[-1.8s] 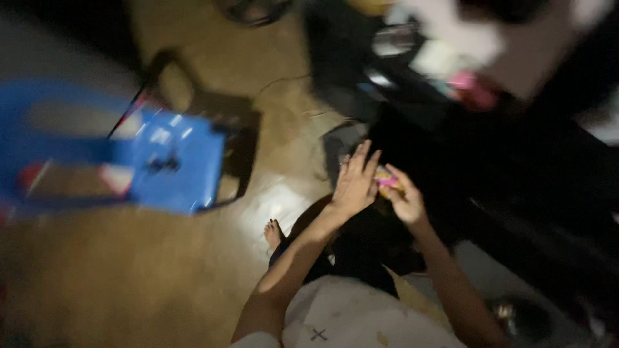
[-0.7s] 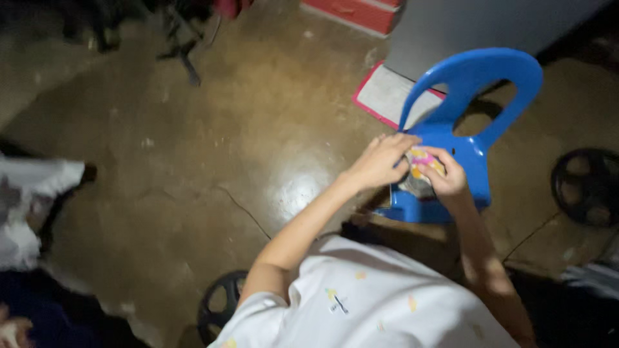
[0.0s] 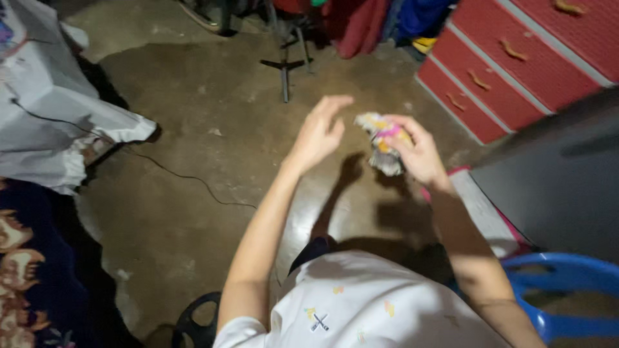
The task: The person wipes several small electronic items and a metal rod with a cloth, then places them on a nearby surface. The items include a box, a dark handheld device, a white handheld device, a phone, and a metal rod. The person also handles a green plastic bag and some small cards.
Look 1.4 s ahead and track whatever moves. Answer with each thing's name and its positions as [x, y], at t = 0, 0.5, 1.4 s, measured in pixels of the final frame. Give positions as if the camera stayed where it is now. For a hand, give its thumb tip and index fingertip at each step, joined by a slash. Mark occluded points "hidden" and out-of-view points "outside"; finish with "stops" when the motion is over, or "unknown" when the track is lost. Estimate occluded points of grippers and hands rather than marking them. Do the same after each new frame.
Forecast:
patterned cleaning cloth: [384, 141] [343, 3] outside
black telescopic tripod with metal rod: [284, 56] [284, 56] outside
left hand: [337, 124]/[348, 101] outside outside
right hand: [386, 139]/[385, 120] outside outside

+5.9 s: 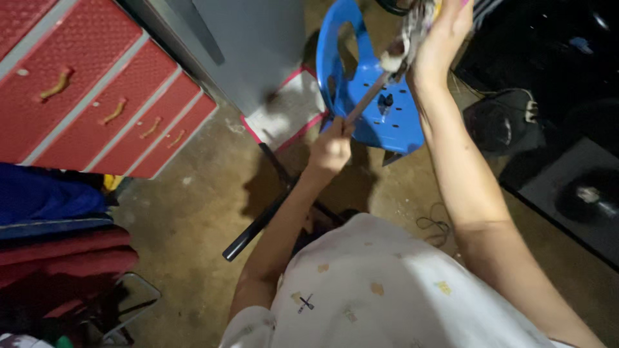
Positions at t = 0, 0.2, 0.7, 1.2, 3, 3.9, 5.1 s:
patterned cleaning cloth: [414, 31] [422, 36] [405, 37] [454, 19] hidden [409, 37] [398, 52]
black telescopic tripod with metal rod: [334, 133] [338, 134] [348, 132] [352, 135] [363, 115] [351, 114] [319, 84]
left hand: [350, 131]/[345, 131] [352, 129]/[345, 130] [358, 130]/[351, 124] [355, 144]/[350, 136] [369, 130]/[354, 116] [358, 121]/[349, 100] [336, 42]/[325, 43]
right hand: outside [455, 2]/outside [425, 23]/[417, 10] outside unknown

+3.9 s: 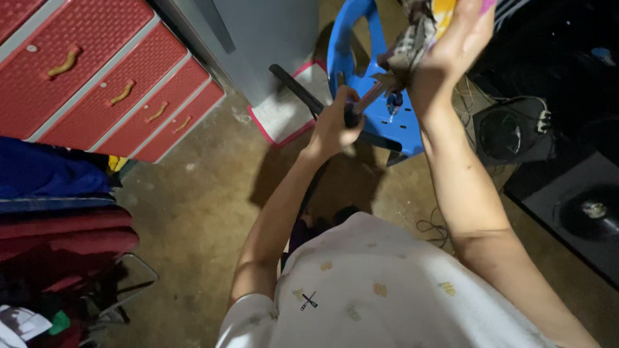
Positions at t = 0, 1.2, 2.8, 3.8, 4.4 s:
patterned cleaning cloth: [421, 37] [409, 51] [349, 164] [344, 166] [349, 133]
black telescopic tripod with metal rod: [356, 111] [325, 78] hidden [323, 96] [342, 92]
left hand: [362, 119]/[355, 97] [346, 37]/[334, 36] unknown
right hand: outside [431, 13]/[420, 6] [338, 166]/[352, 158] [333, 159]/[349, 143] [337, 135]/[355, 105]

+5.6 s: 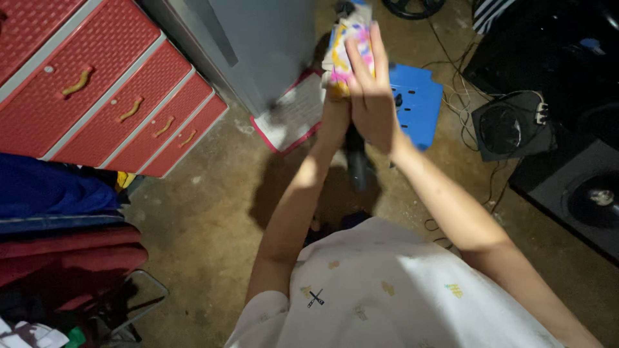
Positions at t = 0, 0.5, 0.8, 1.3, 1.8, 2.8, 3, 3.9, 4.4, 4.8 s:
patterned cleaning cloth: [348, 50] [351, 127] [354, 132] [353, 152] [364, 122] [544, 148] [564, 156] outside outside outside
black telescopic tripod with metal rod: [354, 121] [341, 67] [343, 69] [313, 77] [353, 55] [570, 98] [605, 92] outside outside outside
left hand: [347, 85]/[350, 71] [339, 68]/[326, 44] [339, 62]/[330, 52] [304, 19]/[298, 28] [356, 5]/[344, 8] [610, 37]/[608, 53] outside outside outside outside
right hand: [354, 77]/[354, 43] [356, 105]/[365, 73] [347, 120]/[350, 97] [342, 146]/[351, 117] [357, 124]/[370, 90] [548, 124]/[549, 125] [573, 136]/[572, 127] outside outside outside

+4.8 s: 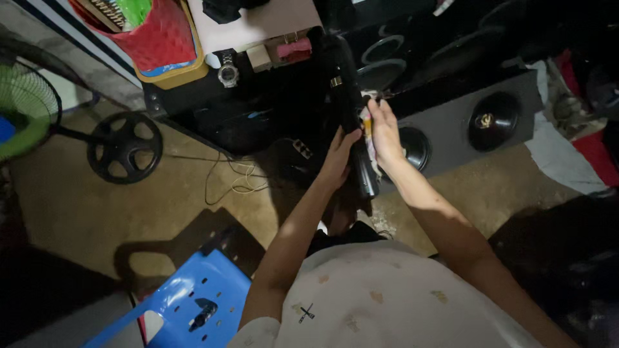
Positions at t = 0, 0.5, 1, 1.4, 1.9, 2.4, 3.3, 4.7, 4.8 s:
patterned cleaning cloth: [369, 130] [355, 77] [365, 76] [357, 64] [359, 56] [352, 52] [353, 48] [351, 57] [351, 56]
black telescopic tripod with metal rod: [349, 116] [322, 72] [341, 69] [329, 56] [337, 53] [330, 48] [330, 46] [327, 53] [325, 50]
left hand: [357, 133]/[357, 121] [330, 88]/[325, 82] [356, 89]/[347, 81] [343, 72]/[327, 62] [351, 66]/[338, 62] [346, 62]/[332, 59] [346, 58]/[333, 55] [342, 67]/[323, 65] [342, 64]/[323, 63]
right hand: [372, 105]/[367, 98] [345, 120]/[350, 90] [343, 122]/[358, 88] [390, 52]/[389, 29] outside [353, 4]/outside outside [344, 34]/[344, 3] [343, 28]/outside

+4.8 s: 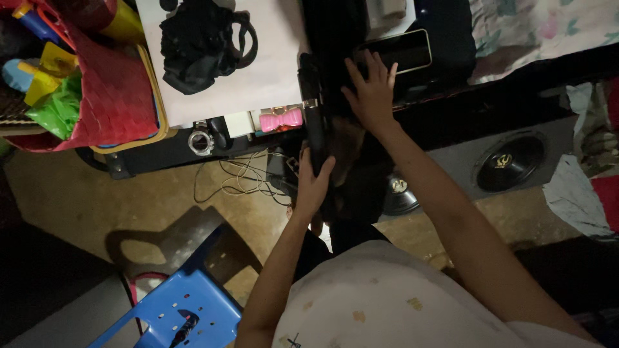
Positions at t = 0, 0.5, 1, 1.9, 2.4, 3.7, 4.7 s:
patterned cleaning cloth: [345, 143] [358, 127] [378, 124] [376, 114] [375, 117] [266, 232] [320, 278]
black telescopic tripod with metal rod: [315, 130] [324, 122] [436, 99] [455, 26] outside hidden hidden
left hand: [331, 157]/[311, 141] [347, 149]/[332, 132] [376, 146]/[372, 128] [378, 143]/[371, 122] [379, 141]/[370, 118] [241, 259]/[238, 250] [225, 245]/[196, 253]
right hand: [344, 92]/[348, 59] [347, 180]/[351, 151] [423, 136]/[445, 107] [440, 72]/[463, 38] [436, 45]/[452, 10] [295, 208]/[284, 207] [330, 282]/[328, 259]

